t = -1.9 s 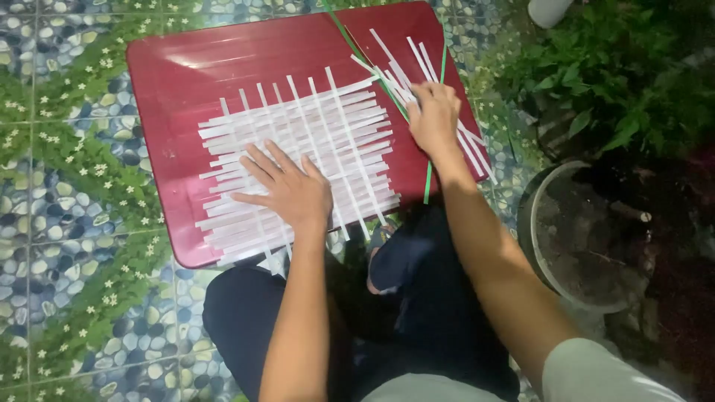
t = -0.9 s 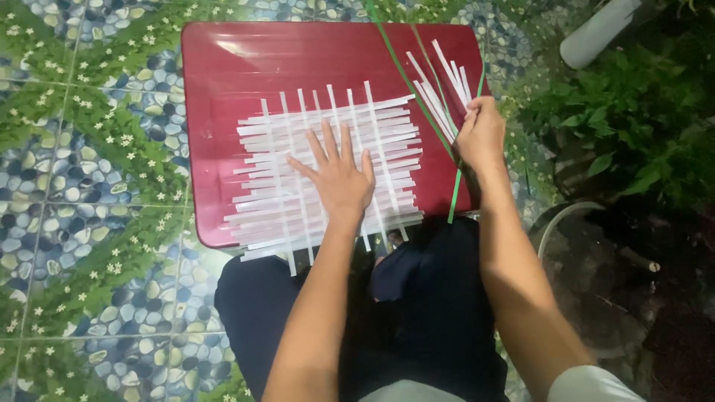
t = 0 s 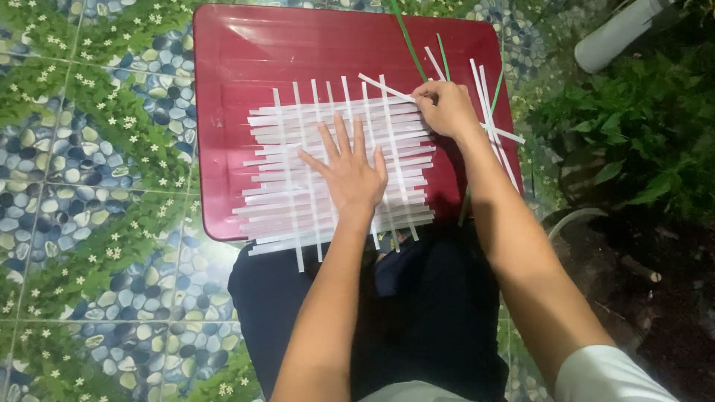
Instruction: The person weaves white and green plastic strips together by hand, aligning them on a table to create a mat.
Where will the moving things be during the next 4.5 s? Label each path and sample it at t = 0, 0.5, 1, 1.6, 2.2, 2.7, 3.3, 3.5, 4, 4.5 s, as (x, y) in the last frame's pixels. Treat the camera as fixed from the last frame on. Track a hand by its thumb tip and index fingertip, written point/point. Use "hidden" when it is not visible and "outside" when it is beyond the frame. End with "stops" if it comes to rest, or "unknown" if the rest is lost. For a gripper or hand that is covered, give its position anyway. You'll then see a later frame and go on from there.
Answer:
white plastic strip: (441, 109) (435, 88) (431, 89) (434, 89) (424, 83) (425, 88) (408, 89) stops
right hand: (420, 98)/(413, 94) (419, 86)/(407, 92) (407, 83)/(395, 88) (408, 84)/(399, 89) (355, 88)/(352, 77) (359, 86)/(360, 87) (346, 81)/(340, 86) (350, 82)/(339, 89) (348, 79)/(337, 86) (336, 82)/(320, 83)

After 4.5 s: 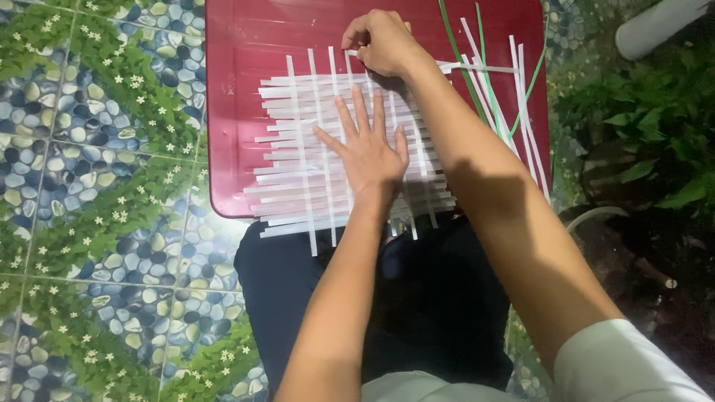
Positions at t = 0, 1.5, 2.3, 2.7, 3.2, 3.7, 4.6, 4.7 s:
white plastic strip: (436, 64) (429, 56) (411, 58) (403, 55) (407, 58) (404, 62) (392, 53) (394, 58)
left hand: (399, 125)/(376, 89) (398, 128)/(375, 96) (399, 127)/(374, 96) (396, 130)/(375, 100) (396, 127)/(373, 94) (394, 133)/(371, 96) (393, 142)/(373, 111) (390, 141)/(372, 113)
right hand: (362, 52)/(344, 52) (361, 60)/(342, 64) (325, 54)/(322, 57) (316, 61)/(309, 61) (330, 56)/(314, 49) (327, 66)/(309, 51) (318, 66)/(305, 51) (323, 57)/(306, 52)

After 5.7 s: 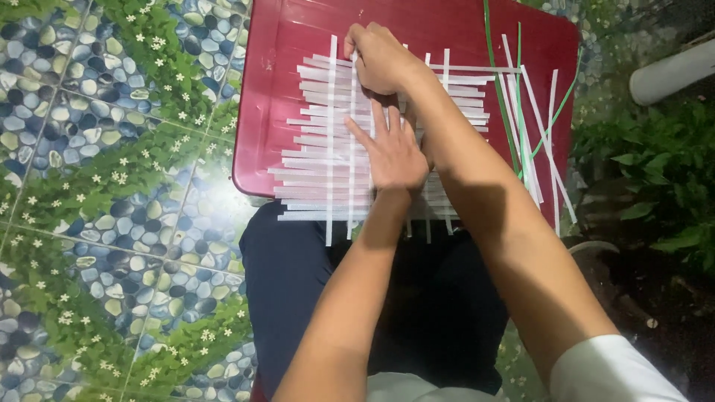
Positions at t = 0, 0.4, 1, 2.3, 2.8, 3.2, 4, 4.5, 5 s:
white plastic strip: (436, 67) (436, 66) (419, 55) (412, 51) (410, 59) stops
woven white strip mat: (384, 142) (384, 142) (384, 142) (384, 142) (384, 142) (391, 151) (385, 157) (387, 148) (387, 148)
left hand: (411, 143)/(401, 123) (410, 144)/(401, 123) (411, 144)/(398, 122) (414, 145)/(407, 108) (421, 153)/(406, 119) (433, 141)/(412, 101) (336, 110)/(327, 66) (330, 111)/(321, 69) (332, 97)/(323, 61)
right hand: (369, 58)/(349, 56) (355, 47)/(350, 57) (329, 45)/(327, 56) (326, 58)/(317, 48) (318, 123)/(316, 72) (336, 140)/(328, 106) (353, 144)/(350, 113) (344, 138)/(327, 100) (342, 135)/(332, 95)

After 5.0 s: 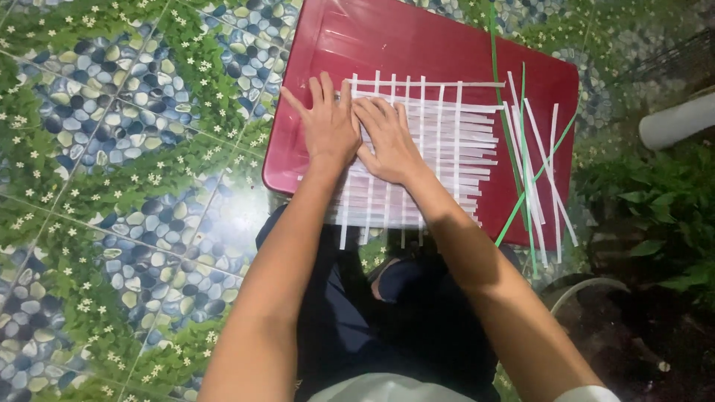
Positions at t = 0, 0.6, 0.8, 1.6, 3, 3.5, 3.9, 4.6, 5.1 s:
white plastic strip: (421, 84) (418, 80) (418, 83) (418, 95) (420, 96) (420, 94) (419, 65) stops
right hand: (357, 142)/(351, 107) (413, 94)/(415, 71) (414, 95)/(412, 79) (419, 102)/(406, 95) (402, 107)/(396, 95) (375, 123)/(352, 113) (377, 124)/(358, 112) (339, 220)/(352, 152) (346, 257)/(346, 254)

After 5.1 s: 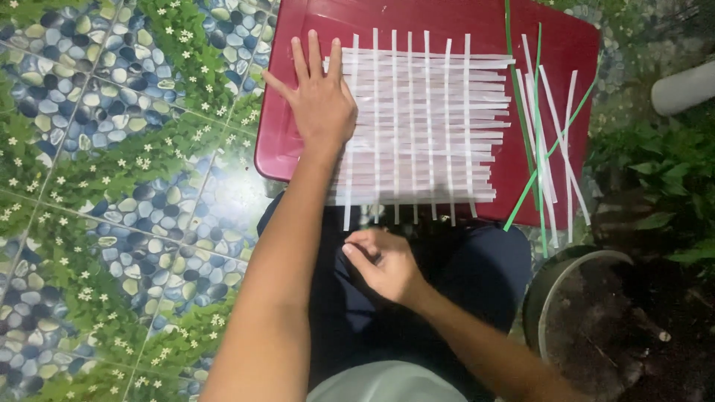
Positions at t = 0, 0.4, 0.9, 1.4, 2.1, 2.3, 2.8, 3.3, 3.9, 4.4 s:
woven white strip mat: (406, 128) (407, 126) (408, 108) stops
white plastic strip: (351, 133) (353, 130) (358, 114) (361, 111) (358, 110) (356, 111) (363, 112) stops
left hand: (339, 81)/(336, 39) (340, 77)/(337, 36) (341, 60)/(339, 18) stops
right hand: (348, 248)/(348, 244) (351, 218)/(339, 224) (361, 199)/(349, 203) (366, 198)/(354, 207) (376, 126)/(366, 121) (364, 108)/(354, 106) (368, 110)/(359, 102) (384, 63)/(374, 48) (379, 54)/(354, 31) (389, 51)/(381, 20)

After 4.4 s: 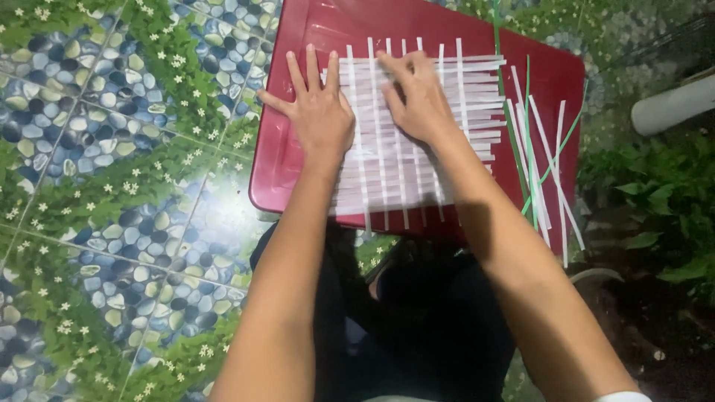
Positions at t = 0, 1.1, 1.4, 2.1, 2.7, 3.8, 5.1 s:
right hand: (385, 85)/(377, 56) (399, 82)/(407, 62) (400, 83)/(407, 63) (349, 106)/(401, 46) (347, 100)/(400, 44) (353, 182)/(387, 104) (411, 100)/(436, 63)

